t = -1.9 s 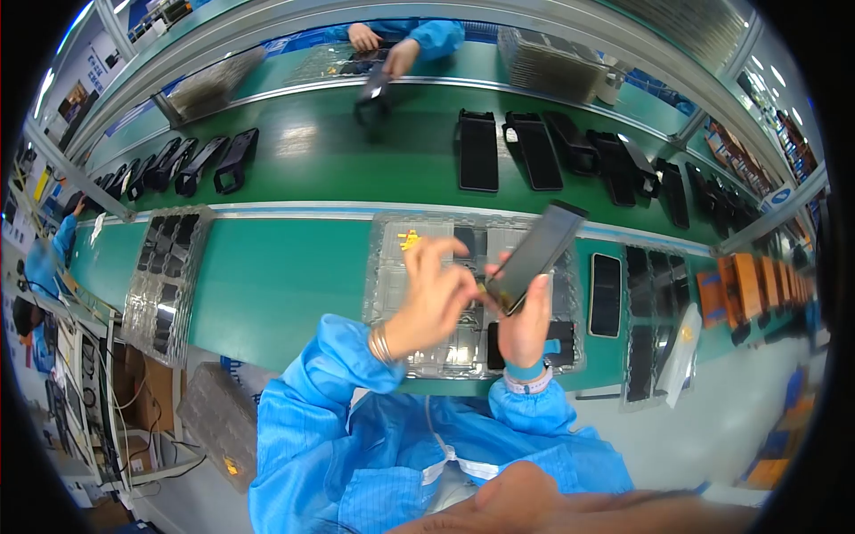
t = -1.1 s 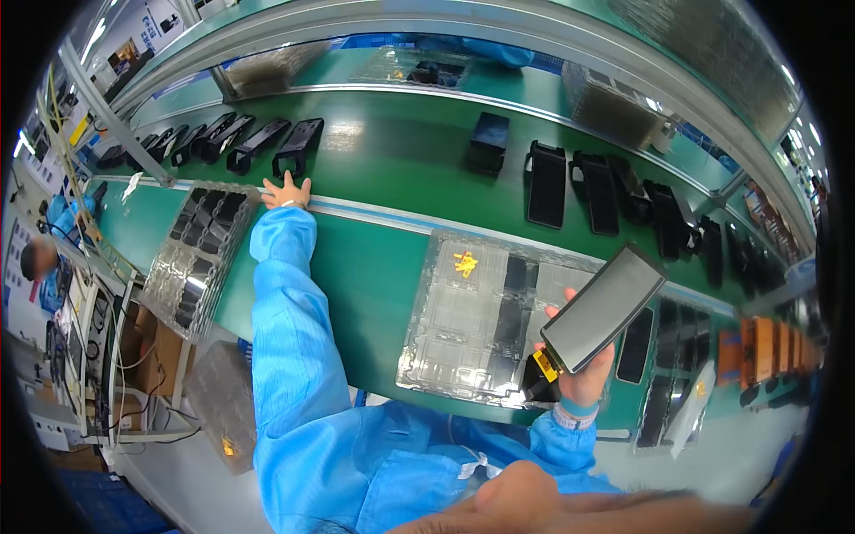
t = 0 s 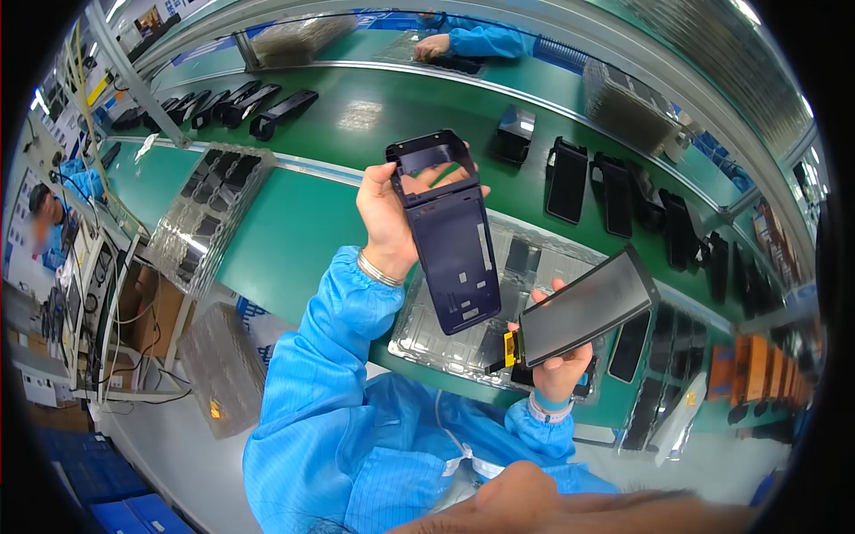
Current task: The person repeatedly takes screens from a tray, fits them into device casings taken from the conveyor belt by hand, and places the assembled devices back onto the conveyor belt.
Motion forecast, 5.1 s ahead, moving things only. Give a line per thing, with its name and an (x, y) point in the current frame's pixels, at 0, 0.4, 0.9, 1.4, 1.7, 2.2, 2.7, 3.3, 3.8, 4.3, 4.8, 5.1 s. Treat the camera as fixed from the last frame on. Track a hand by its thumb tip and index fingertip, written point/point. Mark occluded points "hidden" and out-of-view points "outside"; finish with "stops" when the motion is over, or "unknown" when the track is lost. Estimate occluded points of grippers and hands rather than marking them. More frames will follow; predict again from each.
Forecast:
black screen with yellow flex cable: (588, 307) (598, 312) (598, 338) (585, 357) (572, 356) (510, 287) (501, 283) (514, 274) (531, 289) (548, 274) (562, 263) (534, 195)
dark blue device casing: (448, 238) (459, 243) (474, 250) (474, 251) (471, 246) (484, 243) (488, 243) (502, 242) (516, 251) (579, 269) (568, 247) (535, 189)
black screen with yellow flex cable: (571, 372) (571, 372) (571, 372) (571, 372) (571, 372) (571, 372) (571, 372) (571, 372) (571, 372) (571, 372) (571, 372) (540, 366)
left hand: (388, 159)/(445, 134) (406, 162)/(466, 142) (412, 167)/(472, 147) (406, 171)/(466, 148) (399, 173)/(457, 146) (429, 197)/(485, 161) (437, 203)/(493, 164) (519, 261)/(498, 210) (530, 276)/(512, 215) (545, 338)/(553, 292) (502, 303)/(511, 295) (491, 222)/(497, 224)
right hand: (554, 362)/(563, 294) (562, 365)/(573, 299) (530, 374)/(592, 317) (503, 373)/(573, 329) (494, 368)/(557, 331) (484, 345)/(515, 309) (485, 345)/(512, 306) (491, 341)/(514, 305) (489, 337)/(534, 286) (589, 332)/(542, 289) (531, 315)/(547, 288) (552, 354)/(556, 328)

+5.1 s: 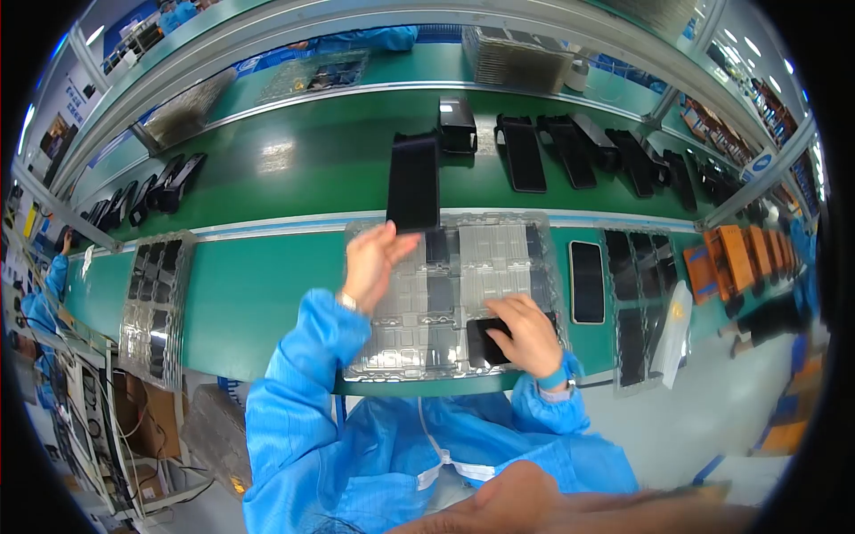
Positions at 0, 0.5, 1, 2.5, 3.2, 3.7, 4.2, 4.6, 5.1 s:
black screen with yellow flex cable: (414, 184) (431, 142) stops
dark blue device casing: (414, 178) (431, 138) stops
black screen with yellow flex cable: (497, 342) (506, 331) (459, 323) (463, 279) (524, 259) (500, 260) (496, 264) (479, 278) (523, 288)
dark blue device casing: (180, 180) (180, 180) (180, 180) (180, 180) (180, 180) (180, 180) (183, 161) (100, 158) (305, 300)
left hand: (389, 225)/(400, 224) (420, 191)/(421, 185) (413, 279)/(420, 268) (464, 329)/(461, 321) (367, 223)/(352, 201) (205, 197)/(177, 207) (219, 197)/(206, 204) (214, 172)/(195, 160) (248, 225)/(299, 172)
right hand: (497, 329)/(489, 303) (519, 357)/(513, 308) (529, 310)/(455, 300) (485, 297)/(443, 288) (505, 299)/(512, 247) (516, 273)/(474, 242) (479, 280)/(465, 245) (461, 345)/(455, 275) (501, 350)/(508, 286)

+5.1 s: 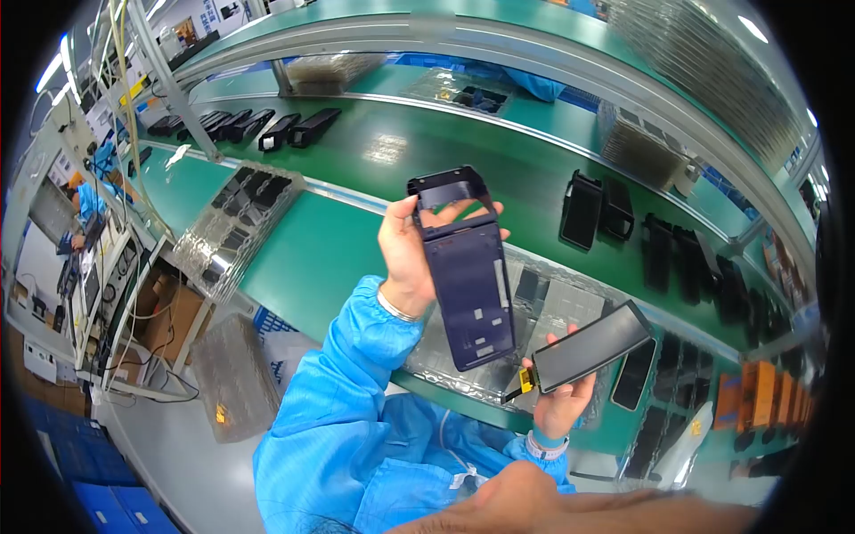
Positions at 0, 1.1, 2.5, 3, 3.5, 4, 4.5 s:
black screen with yellow flex cable: (590, 347) (592, 373) (503, 314) (506, 313) (508, 319) hidden hidden
dark blue device casing: (466, 271) (471, 280) (481, 272) (495, 274) (501, 285) (557, 300) (573, 294)
left hand: (409, 193)/(467, 172) (412, 208)/(468, 192) (438, 246)/(490, 201) (480, 254)/(502, 232) (523, 308)/(506, 257) (543, 374)/(553, 331) (527, 389)/(531, 370)
right hand: (565, 385)/(586, 337) (526, 382)/(598, 349) (487, 369)/(509, 335) (486, 370)/(508, 335) (487, 367)/(522, 324) (590, 371)/(543, 325) (537, 362)/(549, 317)

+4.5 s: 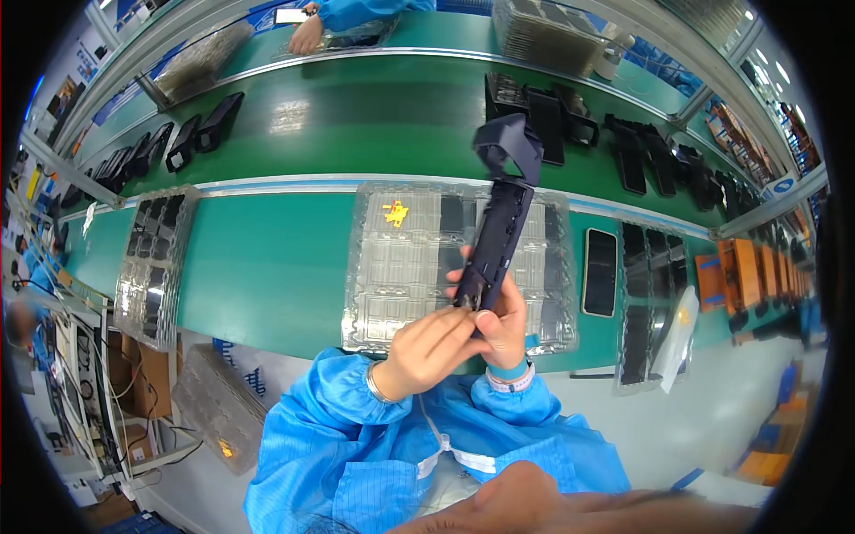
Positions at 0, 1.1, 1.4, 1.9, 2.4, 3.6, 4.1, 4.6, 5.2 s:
dark blue device casing: (498, 220) (466, 123) stops
clear plastic tray: (452, 270) (460, 263) (373, 263) (188, 414) (217, 411) stops
white foam sheets: hidden (500, 249) (500, 249) (436, 265) (543, 261) (394, 286) (309, 423) (307, 389) (248, 378)
left hand: (479, 341)/(475, 321) (411, 170)/(383, 146) (255, 302)/(251, 295) (227, 473)/(228, 468) (236, 450)/(241, 468) (236, 380)/(223, 375) (242, 406)/(233, 406) (309, 422)/(292, 382) (280, 357)/(269, 358)
right hand: (477, 313)/(478, 252) (574, 292)/(589, 280) (522, 281)/(526, 255) (419, 288)/(420, 272) (558, 287)/(567, 271) (401, 326)/(402, 295) (335, 428)/(319, 424) (321, 392)/(303, 386) (450, 263)/(443, 220)

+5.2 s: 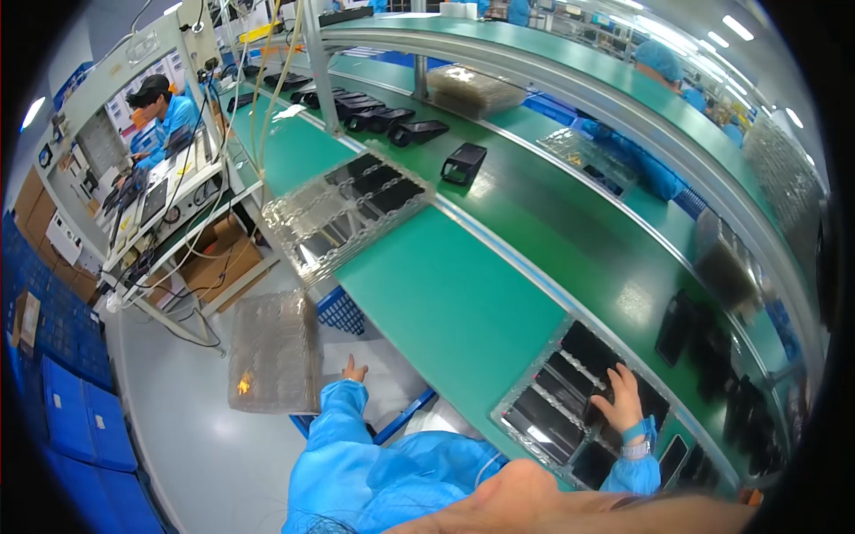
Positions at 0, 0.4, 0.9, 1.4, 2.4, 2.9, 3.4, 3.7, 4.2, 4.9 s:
black screen with yellow flex cable: (589, 351) (589, 351) (592, 347) (602, 410) (650, 406) (651, 405) (690, 424) (692, 430) (691, 425) (684, 433)
dark blue device casing: (464, 163) (464, 163) (464, 163) (464, 163) (464, 163) (464, 163) (464, 163) (464, 163) (482, 187) (543, 284)
left hand: (366, 365)/(353, 356) (409, 419)/(414, 411) (542, 397)/(550, 383) (595, 372)/(605, 367) (620, 427)/(632, 419) (615, 433)/(624, 428) (585, 355)/(581, 349) (569, 275)/(569, 247) (508, 220)/(485, 204) (564, 233)/(590, 226)
right hand: (594, 402)/(611, 371) (600, 387)/(617, 353) (591, 373)/(615, 346) (612, 421)/(583, 424) (652, 424)/(634, 400) (653, 427)/(630, 401) (681, 439)/(682, 414) (658, 448)/(692, 422) (672, 440)/(686, 423) (655, 456)/(676, 425)

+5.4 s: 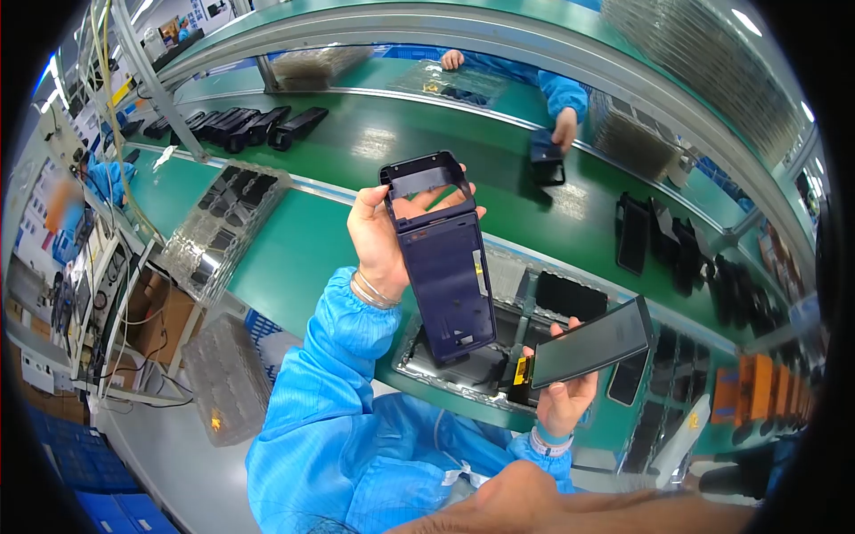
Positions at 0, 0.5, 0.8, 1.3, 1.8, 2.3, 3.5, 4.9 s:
black screen with yellow flex cable: (590, 343) (602, 353) (579, 355) (570, 373) (499, 305) (494, 304) hidden (531, 175)
dark blue device casing: (442, 260) (461, 265) (468, 266) (467, 264) (479, 259) (480, 260) (554, 289) (532, 170)
left hand: (381, 183)/(443, 155) (408, 189)/(463, 172) (416, 193)/(468, 176) (402, 198)/(452, 180) (434, 228)/(478, 184) (434, 232)/(474, 189) (523, 356)/(531, 309) (511, 250)/(519, 243)
right hand: (554, 384)/(585, 332) (558, 379)/(601, 337) (533, 376)/(581, 338) (502, 378)/(560, 344) (486, 356)/(510, 320) (484, 356)/(505, 319) (571, 343)/(522, 311) (472, 336)/(479, 290)

